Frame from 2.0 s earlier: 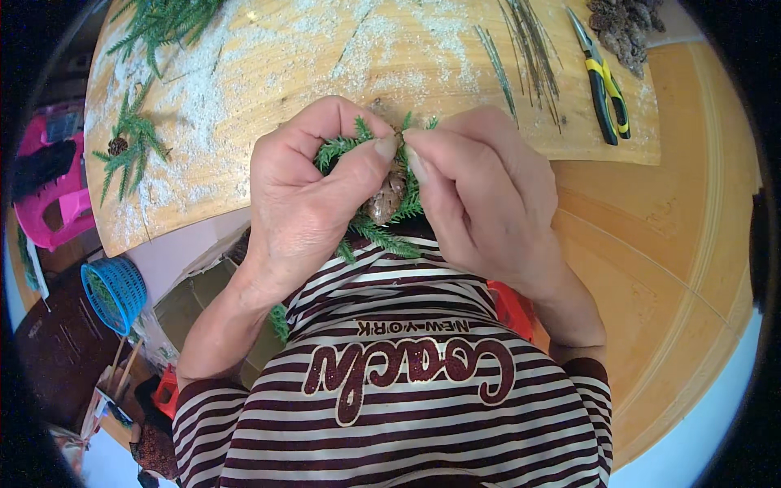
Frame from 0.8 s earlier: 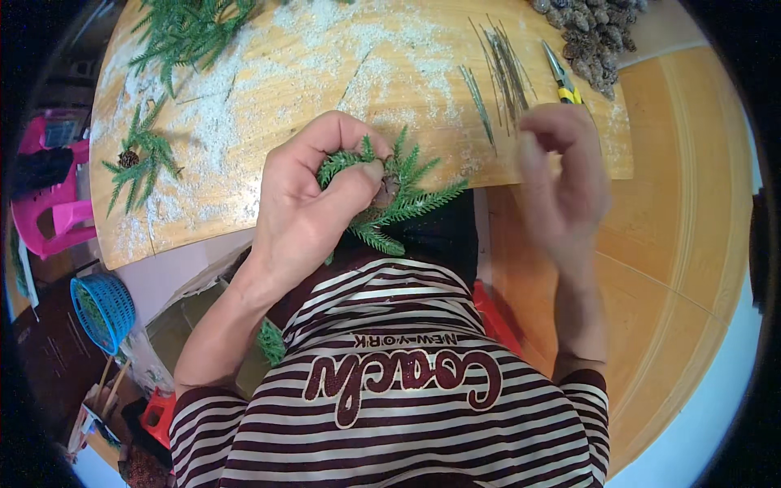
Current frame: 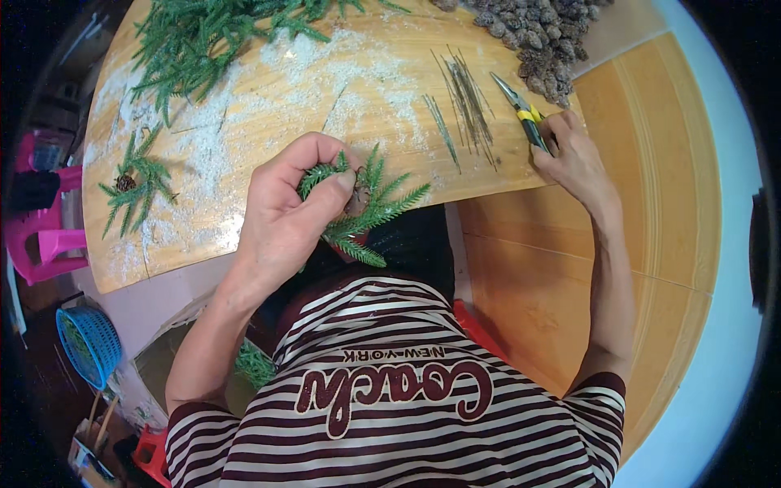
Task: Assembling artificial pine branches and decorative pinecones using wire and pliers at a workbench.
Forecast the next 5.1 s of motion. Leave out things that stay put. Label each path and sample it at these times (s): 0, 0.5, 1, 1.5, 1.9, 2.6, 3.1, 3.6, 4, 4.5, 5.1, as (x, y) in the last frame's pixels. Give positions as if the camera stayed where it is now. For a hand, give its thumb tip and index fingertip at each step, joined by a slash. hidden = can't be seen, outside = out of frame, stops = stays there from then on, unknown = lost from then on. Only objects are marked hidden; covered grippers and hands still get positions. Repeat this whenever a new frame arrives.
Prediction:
small pine wreath with pinecone: (354, 203) (359, 204) (356, 217) (357, 221) (362, 232) (354, 190) (343, 182) (349, 177) (353, 184) (330, 180) (337, 179)
yellow and black needle-nose pliers: (527, 116) (546, 124) (455, 202) (449, 207) (458, 209) (491, 185) (434, 210) (430, 205) (430, 206) (447, 195) (416, 203)
left hand: (348, 176)/(356, 169) (340, 179)/(345, 168) (342, 192)/(347, 177) (349, 193)/(353, 182) (349, 196)/(355, 180) (339, 183)/(333, 161) (329, 191)/(322, 173) (340, 192)/(340, 176) (338, 199)/(344, 182) (311, 182)/(304, 162) (307, 187)/(304, 171)
right hand: (540, 148)/(548, 133) (560, 173)/(557, 152) (502, 259)/(474, 222) (494, 255)/(472, 228) (505, 247)/(476, 227) (497, 248)/(486, 215) (468, 273)/(456, 243) (461, 260)/(451, 231) (466, 260)/(459, 230) (478, 263)/(463, 231) (451, 265)/(439, 235)

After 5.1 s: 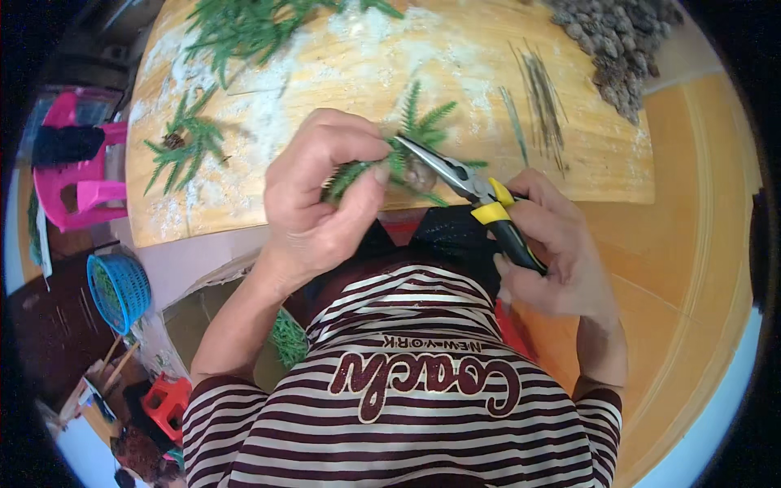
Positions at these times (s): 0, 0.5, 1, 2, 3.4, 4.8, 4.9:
small pine wreath with pinecone: (405, 161) (223, 141) (190, 139) (190, 129) stops
yellow and black needle-nose pliers: (486, 200) (540, 177) (606, 135) (614, 126) stops
thin brown wire: hidden hidden hidden hidden (565, 108) (593, 121) (597, 122)
left hand: (377, 166)/(377, 150) (196, 131)/(190, 121) (153, 129)/(147, 110) (392, 117)/(415, 94) (563, 47)/(548, 60) (559, 25)/(556, 13) (569, 29)/(564, 16)
right hand: (510, 270)/(503, 237) (541, 240)/(546, 219) (607, 171)/(614, 165) (551, 105)/(562, 112) (573, 119)/(577, 125) (600, 143)/(596, 145) (604, 147)/(599, 148)

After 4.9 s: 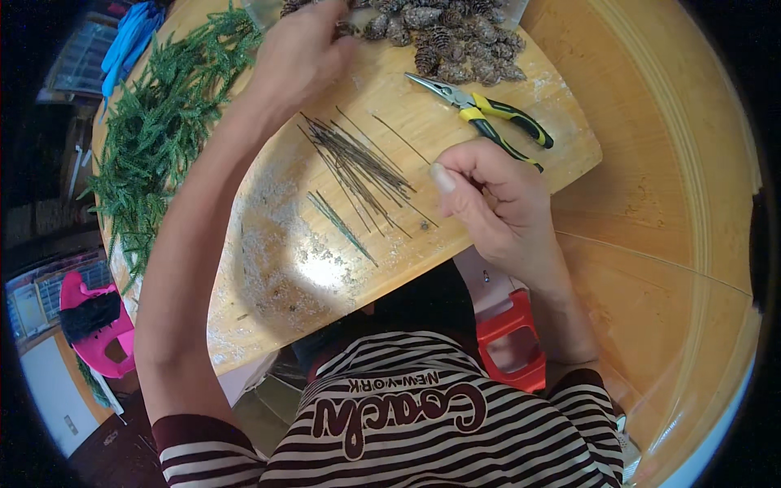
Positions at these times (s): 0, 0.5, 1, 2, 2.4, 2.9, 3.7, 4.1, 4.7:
thin brown wire: (419, 154) (367, 237) (330, 285) (329, 281) (331, 278) (335, 278) (338, 298) (354, 277) (363, 295)
small frosted pinecone: (344, 28) (314, 222) (306, 279) (324, 288) (324, 289) (334, 290) (326, 294) (360, 290) (351, 296)
left hand: (358, 38)/(349, 24) (329, 245)/(320, 194) (327, 298)/(306, 255) (335, 304)/(323, 261) (335, 305)/(325, 260) (317, 281)/(321, 254) (299, 279)/(336, 270) (346, 283)/(369, 265) (340, 290)/(355, 271)
right hand: (443, 180)/(441, 184) (394, 249)/(389, 249) (358, 296)/(353, 296) (362, 295)/(350, 292) (361, 290)/(348, 280) (362, 287)/(348, 280) (365, 308)/(358, 305) (384, 304)/(379, 300) (407, 302)/(404, 298)

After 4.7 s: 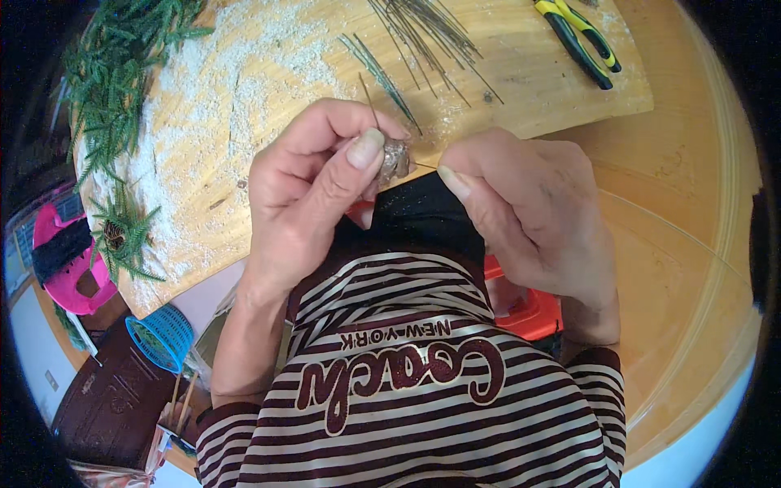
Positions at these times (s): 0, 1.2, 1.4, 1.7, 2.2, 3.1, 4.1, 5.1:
thin brown wire: (408, 161) (412, 256) (398, 254) (379, 250) (376, 258) (359, 210) (357, 229) (354, 252)
small frosted pinecone: (390, 160) (391, 230) (379, 228) (357, 226) (354, 227) (335, 229) (357, 238) (336, 285)
left hand: (379, 144)/(400, 128) (405, 257)/(398, 216) (397, 253)/(382, 214) (375, 255)/(352, 205) (369, 247)/(351, 205) (350, 246)/(342, 213) (354, 250)/(348, 230) (317, 272)/(358, 250)
right hand: (467, 181)/(465, 175) (383, 194)/(387, 193) (374, 181)/(395, 194) (370, 178)/(386, 188) (362, 190)/(374, 195) (354, 238)/(354, 228) (360, 225)/(370, 233) (350, 267)/(353, 262)

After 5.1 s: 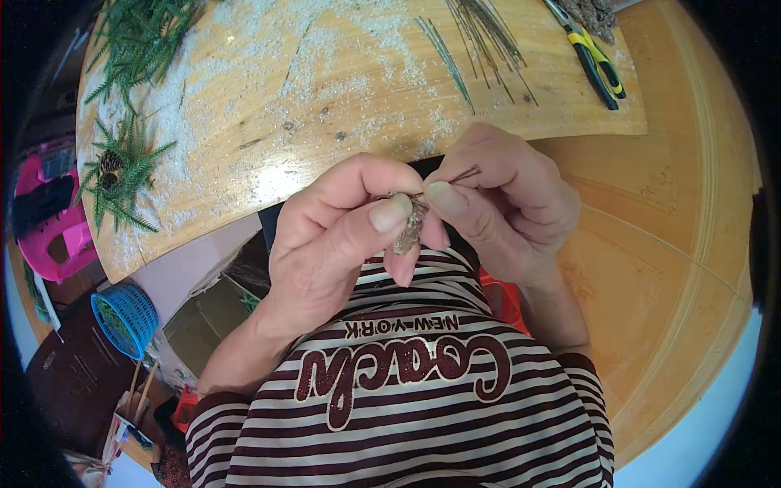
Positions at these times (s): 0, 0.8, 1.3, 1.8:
thin brown wire: (437, 187) (432, 190) (403, 198) (396, 219)
small frosted pinecone: (406, 222) (407, 221) (388, 211) (381, 219)
left hand: (393, 204)/(431, 191) (404, 216)/(425, 198) (388, 223)/(408, 194) (385, 233)/(401, 214)
right hand: (431, 201)/(439, 193) (426, 208)/(435, 209) (409, 208)/(413, 191) (415, 219)/(408, 204)

